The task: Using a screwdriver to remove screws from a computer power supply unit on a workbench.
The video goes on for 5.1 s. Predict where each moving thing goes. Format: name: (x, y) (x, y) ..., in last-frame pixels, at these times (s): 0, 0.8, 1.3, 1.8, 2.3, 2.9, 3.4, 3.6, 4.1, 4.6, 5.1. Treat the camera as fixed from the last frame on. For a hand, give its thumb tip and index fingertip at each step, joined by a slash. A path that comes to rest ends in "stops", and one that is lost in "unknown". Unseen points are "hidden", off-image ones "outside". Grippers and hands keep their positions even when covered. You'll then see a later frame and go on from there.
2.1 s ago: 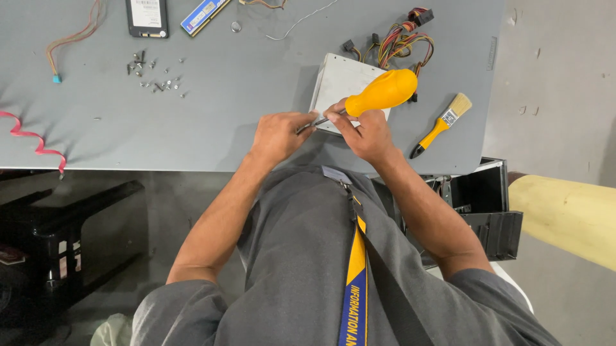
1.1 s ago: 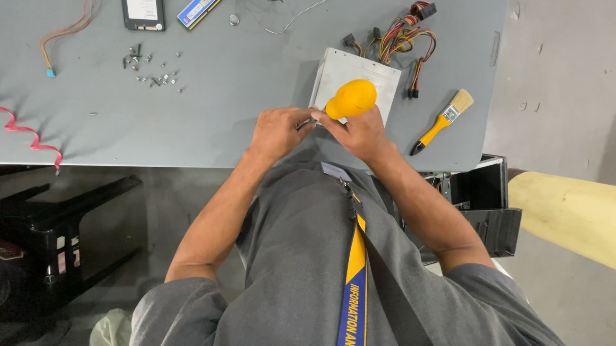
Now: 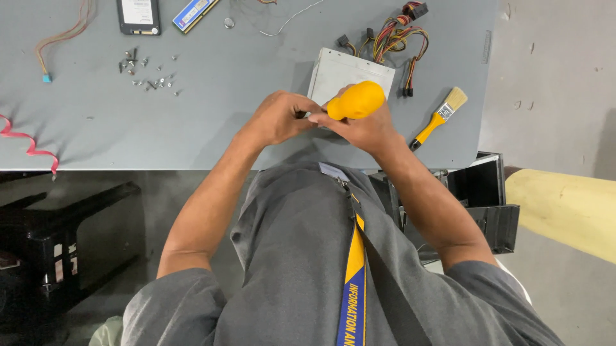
yellow-handled screwdriver: (348, 104) (353, 100) (340, 97) (352, 101) (357, 108) (358, 105) (362, 96) (414, 77) (450, 72) (448, 72) (463, 15)
left hand: (319, 122)/(327, 118) (321, 120)/(328, 116) (316, 121)/(326, 118) (319, 122)/(328, 117) (320, 124)/(328, 111) (274, 89)/(283, 82) (285, 89)/(293, 88) (289, 94)/(303, 88) (308, 92)/(322, 86) (311, 94)/(327, 88) (312, 55)/(319, 53)
right hand: (316, 119)/(325, 109) (316, 117)/(337, 112) (328, 112)/(332, 111) (323, 118)/(322, 109) (346, 128)/(346, 89) (324, 120)/(322, 100) (329, 107)/(341, 89) (375, 82)/(382, 64) (436, 66)/(431, 52) (428, 70)/(425, 50) (427, 16)/(431, 2)

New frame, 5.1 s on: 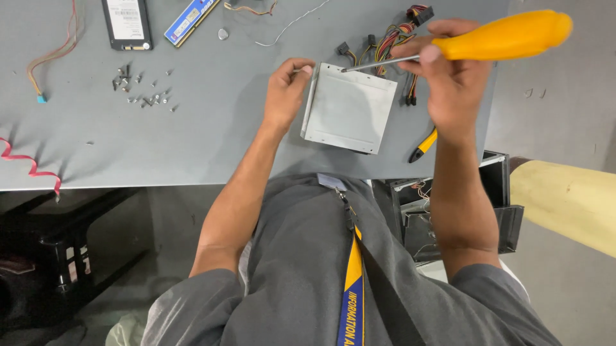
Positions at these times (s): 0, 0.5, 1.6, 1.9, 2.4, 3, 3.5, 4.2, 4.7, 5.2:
yellow-handled screwdriver: (467, 46) (419, 27) (390, 30) (388, 31) (385, 29) (380, 19) (376, 19) (372, 22) (380, 21) (374, 18)
left hand: (308, 70)/(316, 66) (321, 66)/(328, 65) (322, 66)/(329, 65) (322, 67)/(329, 65) (322, 66)/(329, 65) (335, 58)/(343, 62) (338, 58)/(339, 60) (337, 60)/(342, 61) (340, 60)/(339, 61) (339, 60)/(337, 63)
right hand: (427, 48)/(432, 29) (380, 38)/(385, 17) (349, 45)/(355, 25) (347, 44)/(353, 31) (344, 44)/(352, 33) (343, 55)/(340, 38) (344, 49)/(337, 48) (338, 50)/(356, 61) (346, 51)/(341, 49) (343, 50)/(336, 42)

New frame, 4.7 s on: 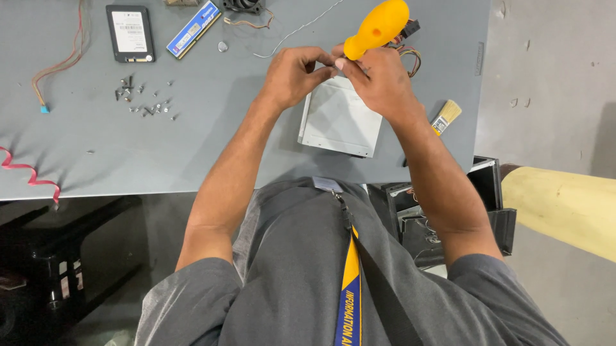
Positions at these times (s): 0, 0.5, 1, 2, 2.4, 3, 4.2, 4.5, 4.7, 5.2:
yellow-handled screwdriver: (371, 35) (365, 32) (358, 32) (366, 33) (365, 28) (359, 27) (476, 71) (477, 81) (474, 95) (511, 114)
left hand: (334, 71)/(333, 72) (333, 71)/(331, 74) (329, 70)/(320, 83) (330, 73)/(331, 75) (332, 72)/(332, 78) (334, 70)/(331, 80) (322, 90)/(330, 64) (329, 92)/(336, 68) (328, 95)/(335, 69) (334, 94)/(344, 72)
right hand: (340, 62)/(335, 60) (337, 61)/(330, 54) (325, 58)/(358, 75) (329, 62)/(356, 67) (332, 60)/(339, 47) (331, 60)/(342, 61) (409, 76)/(399, 76) (409, 82)/(401, 82) (404, 98)/(399, 85) (426, 117)/(420, 113)

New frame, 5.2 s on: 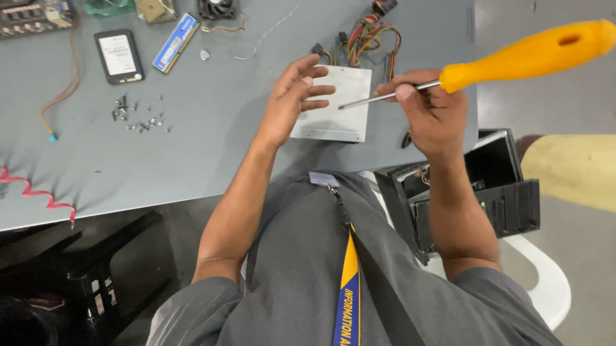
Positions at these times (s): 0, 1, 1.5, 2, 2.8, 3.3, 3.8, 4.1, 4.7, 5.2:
yellow-handled screwdriver: (486, 69) (419, 111) (414, 120) (410, 128) (395, 120) (392, 133) (392, 134) (407, 121) (404, 136) (392, 140)
left hand: (310, 82)/(319, 59) (347, 121)/(364, 115) (363, 138)/(375, 134) (364, 141)/(374, 135) (364, 142)/(368, 137) (370, 143)/(373, 139) (356, 132)/(377, 127) (353, 135)/(374, 131) (368, 143)/(363, 140) (366, 144)/(372, 138)
right hand: (399, 88)/(394, 85) (381, 125)/(379, 121) (378, 132)/(375, 125) (372, 136)/(374, 127) (372, 136)/(373, 130) (370, 138)/(381, 139) (366, 135)/(379, 132) (380, 133)/(371, 125) (426, 148)/(409, 129) (394, 152)/(417, 141)

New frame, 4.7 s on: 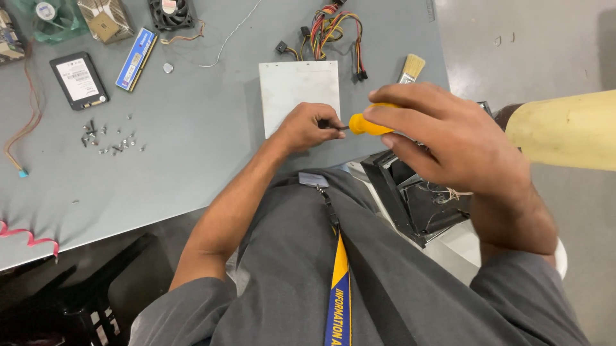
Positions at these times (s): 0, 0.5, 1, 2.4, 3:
yellow-handled screwdriver: (368, 122) (358, 128) (361, 111) (363, 116) (375, 119)
right hand: (391, 131)/(371, 114) (361, 139)/(382, 125) (384, 119)/(365, 122) (378, 128)/(368, 104) (397, 133)/(384, 138)

